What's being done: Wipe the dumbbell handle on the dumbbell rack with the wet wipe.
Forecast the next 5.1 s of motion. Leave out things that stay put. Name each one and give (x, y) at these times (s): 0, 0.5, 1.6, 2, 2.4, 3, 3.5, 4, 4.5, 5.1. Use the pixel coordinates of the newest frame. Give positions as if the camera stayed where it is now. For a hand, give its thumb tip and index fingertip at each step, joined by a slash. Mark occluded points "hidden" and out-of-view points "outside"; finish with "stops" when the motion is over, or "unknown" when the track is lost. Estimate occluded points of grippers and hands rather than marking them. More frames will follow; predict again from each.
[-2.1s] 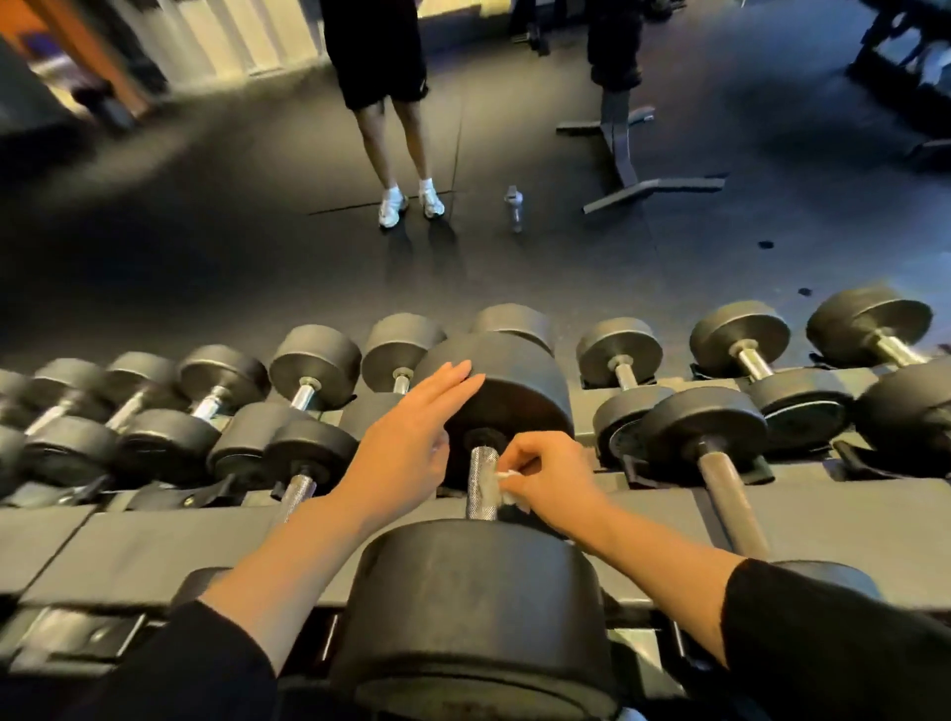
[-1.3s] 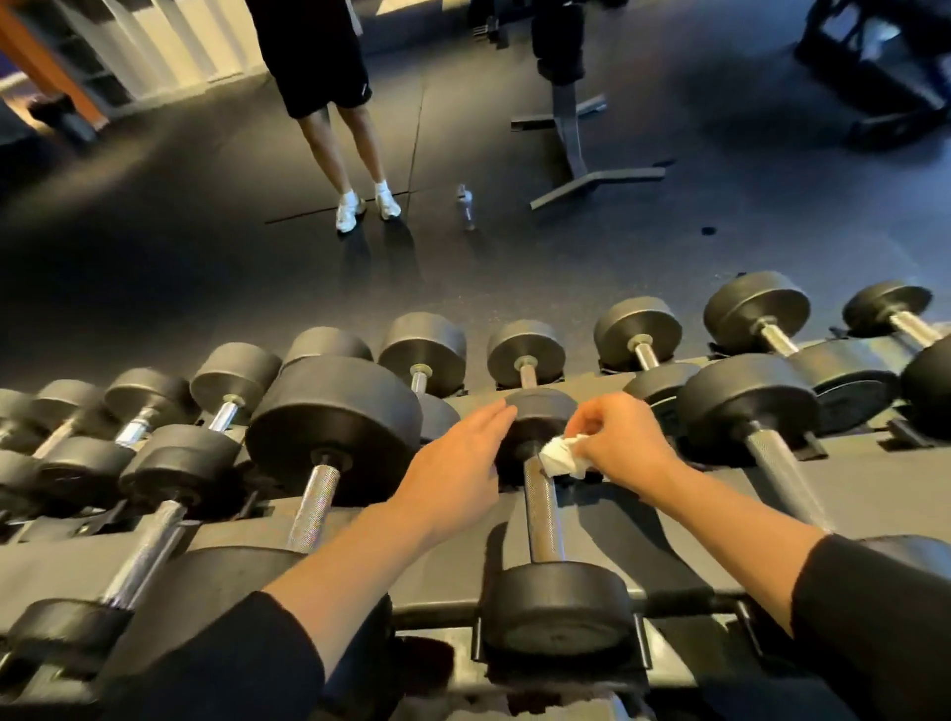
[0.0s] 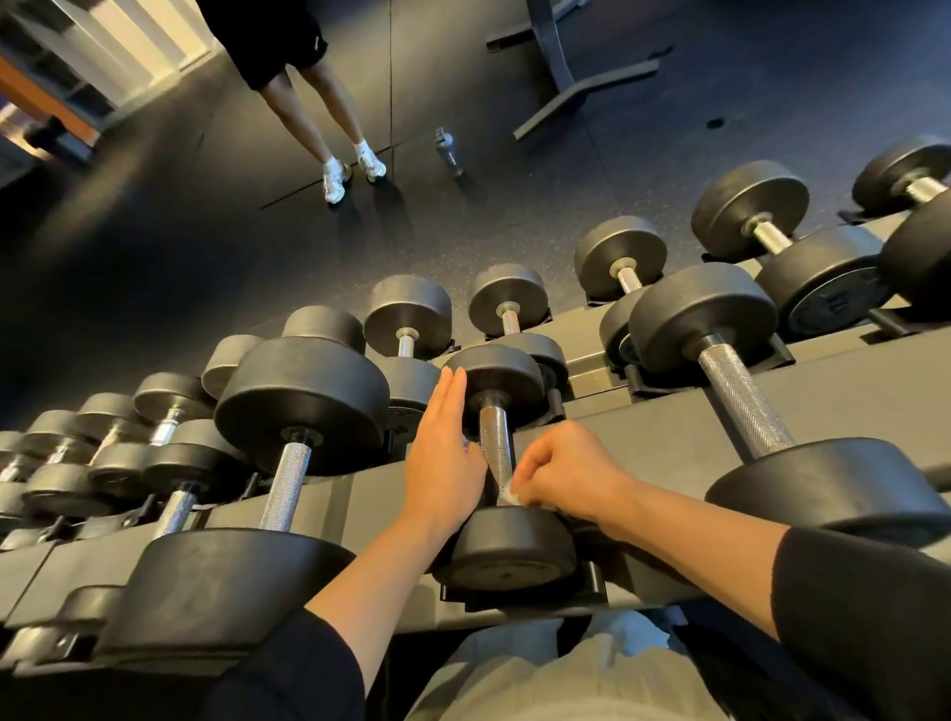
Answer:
white wet wipe: (510, 492) (488, 444) (542, 409) (529, 458) (525, 465) (539, 429) (495, 450) (469, 421) (446, 433) hidden
left hand: (468, 434)/(459, 361) (458, 439)/(450, 371) (455, 438)/(459, 365) (454, 439)/(459, 366) (453, 440)/(458, 365) (453, 434)/(461, 363) (418, 424)/(452, 366) (399, 437)/(437, 371) (419, 450)/(429, 380) (411, 446)/(421, 382)
right hand: (513, 490)/(508, 491) (499, 453)/(487, 454) (546, 403)/(541, 376) (511, 469)/(506, 459) (508, 483)/(506, 448) (524, 429)/(525, 409) (482, 453)/(481, 428) (473, 425)/(463, 415) (456, 434)/(446, 426) (471, 465)/(462, 459)

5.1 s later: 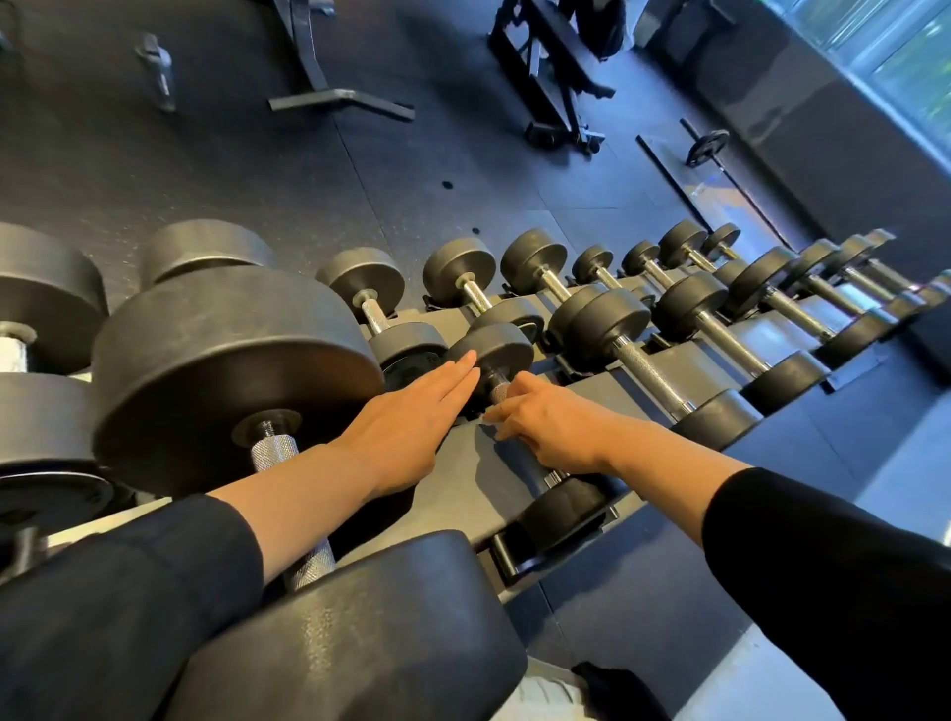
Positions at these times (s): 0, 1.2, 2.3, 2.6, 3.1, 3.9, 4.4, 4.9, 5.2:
white wet wipe: hidden (652, 332) (626, 373) (659, 403) (634, 355) (664, 336) (690, 379) (657, 351) (664, 356)
left hand: (435, 426)/(485, 351) (539, 354)/(598, 303) (583, 374)/(613, 308) (583, 377)/(613, 312) (592, 376)/(614, 311) (616, 364)/(635, 303) (639, 357)/(661, 304) (635, 353)/(655, 303) (634, 355)/(652, 303)
right hand: (520, 435)/(486, 435) (653, 338)/(631, 314) (637, 372)/(623, 378) (663, 395)/(642, 398) (641, 352)/(618, 344) (667, 341)/(656, 321) (682, 388)/(686, 372) (659, 346)/(651, 338) (654, 364)/(667, 346)

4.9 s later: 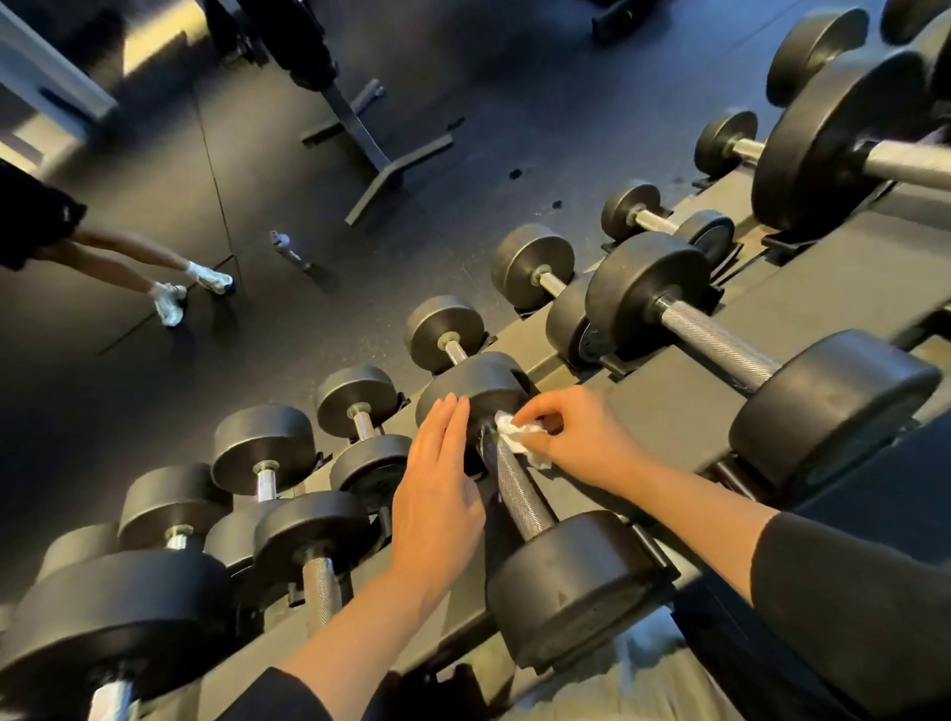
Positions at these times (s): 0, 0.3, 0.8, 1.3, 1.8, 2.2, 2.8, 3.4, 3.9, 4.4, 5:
white wet wipe: (520, 437) (519, 450) (551, 468) (539, 465) (523, 481) (586, 422) (727, 294) (750, 319) (706, 285) (771, 330) (749, 277)
left hand: (458, 470)/(459, 393) (462, 471)/(459, 392) (459, 473)/(460, 395) (462, 477)/(457, 397) (450, 468)/(454, 394) (500, 402)/(504, 334) (634, 318)/(629, 246) (649, 325)/(629, 250) (651, 325)/(630, 253) (643, 330)/(629, 255) (635, 328)/(635, 252)
right hand: (518, 431)/(509, 420) (518, 460)/(501, 444) (551, 475)/(536, 456) (528, 481)/(520, 464) (512, 484)/(500, 473) (579, 424)/(562, 417) (737, 291)/(699, 280) (739, 328)/(735, 321) (712, 279)/(687, 274) (759, 346)/(735, 331) (740, 288)/(743, 264)

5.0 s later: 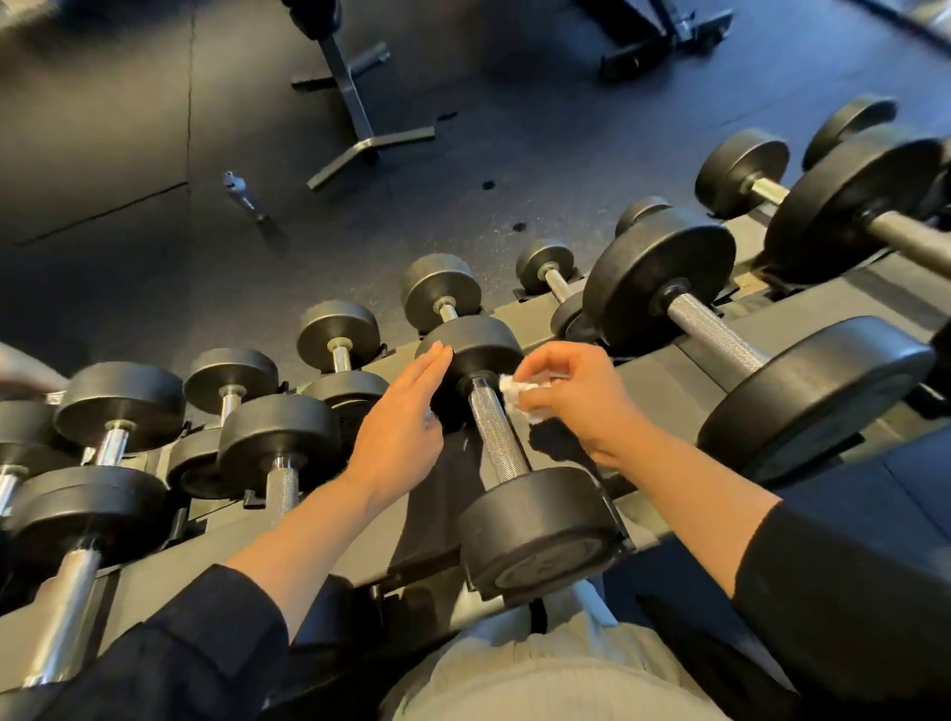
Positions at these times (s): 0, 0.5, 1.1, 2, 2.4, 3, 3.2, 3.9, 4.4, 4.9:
white wet wipe: (520, 392) (471, 422) (437, 413) (481, 476) (481, 462) (656, 282) (714, 270) (687, 337) (736, 363) (681, 322)
left hand: (428, 408)/(446, 337) (411, 425)/(428, 350) (417, 437)/(416, 360) (408, 440)/(414, 364) (413, 434)/(425, 359) (549, 361)/(578, 271) (618, 340)/(646, 250) (601, 350)/(635, 254) (602, 348)/(633, 257) (611, 348)/(630, 261)
right hand: (516, 399)/(513, 382) (495, 422)/(463, 416) (457, 423)/(436, 412) (470, 473)/(473, 469) (470, 463)/(466, 450) (670, 275)/(650, 270) (714, 263)/(691, 259) (712, 322)/(669, 335) (738, 366)/(707, 373) (689, 320)/(669, 319)

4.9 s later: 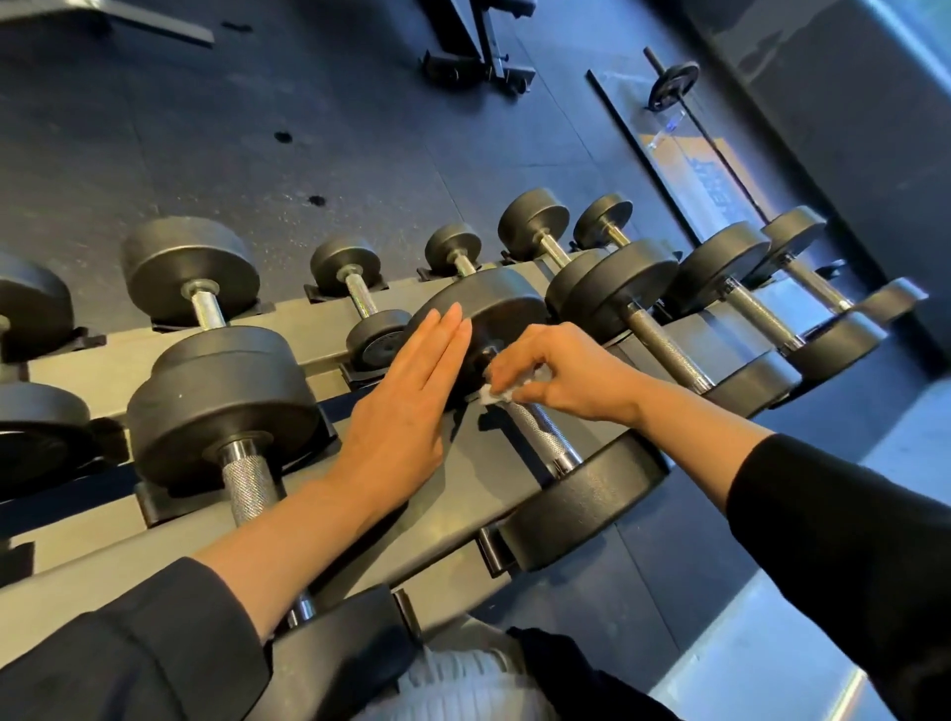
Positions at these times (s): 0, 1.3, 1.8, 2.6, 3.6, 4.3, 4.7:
white wet wipe: (498, 394) (573, 408) (535, 383) (572, 420) (623, 301) (647, 313) (643, 335)
left hand: (424, 411)/(460, 322) (483, 378)/(506, 285) (486, 384)/(518, 289) (476, 389)/(514, 298) (577, 332)/(622, 258) (589, 342)/(620, 279) (592, 346)/(623, 284)
right hand: (505, 393)/(487, 388) (565, 414)/(560, 404) (519, 392)/(535, 376) (558, 414)/(568, 409) (622, 311)/(616, 282) (656, 311)/(641, 296) (647, 334)/(628, 323)

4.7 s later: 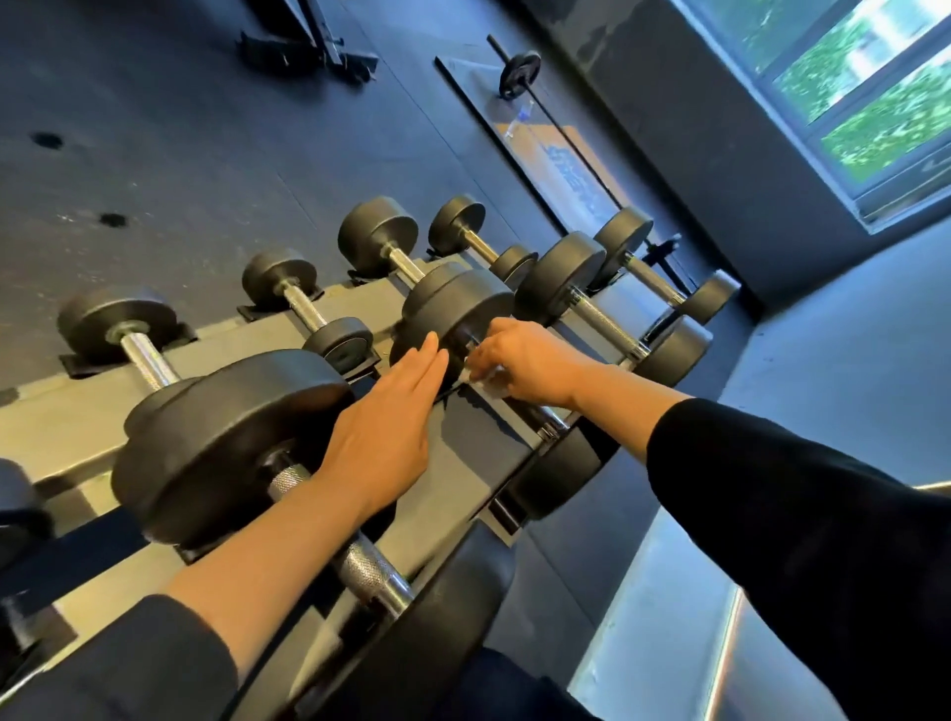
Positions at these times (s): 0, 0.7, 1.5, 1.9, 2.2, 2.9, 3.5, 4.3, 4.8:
white wet wipe: (484, 381) (491, 376) (542, 400) (488, 355) (532, 380) (510, 359) (552, 396) (548, 378) (597, 290)
left hand: (422, 412)/(446, 335) (416, 412)/(443, 333) (448, 350)/(480, 276) (463, 356)/(480, 278) (473, 365)/(487, 284) (475, 362)/(493, 286) (468, 364)/(484, 290) (495, 333)/(520, 274) (554, 314)/(582, 255)
right hand: (487, 380)/(467, 368) (503, 368)/(484, 355) (545, 397)/(530, 397) (496, 355)/(484, 341) (524, 393)/(536, 380) (507, 371)/(511, 349) (549, 398)/(558, 390) (548, 377)/(553, 370) (615, 295)/(593, 286)

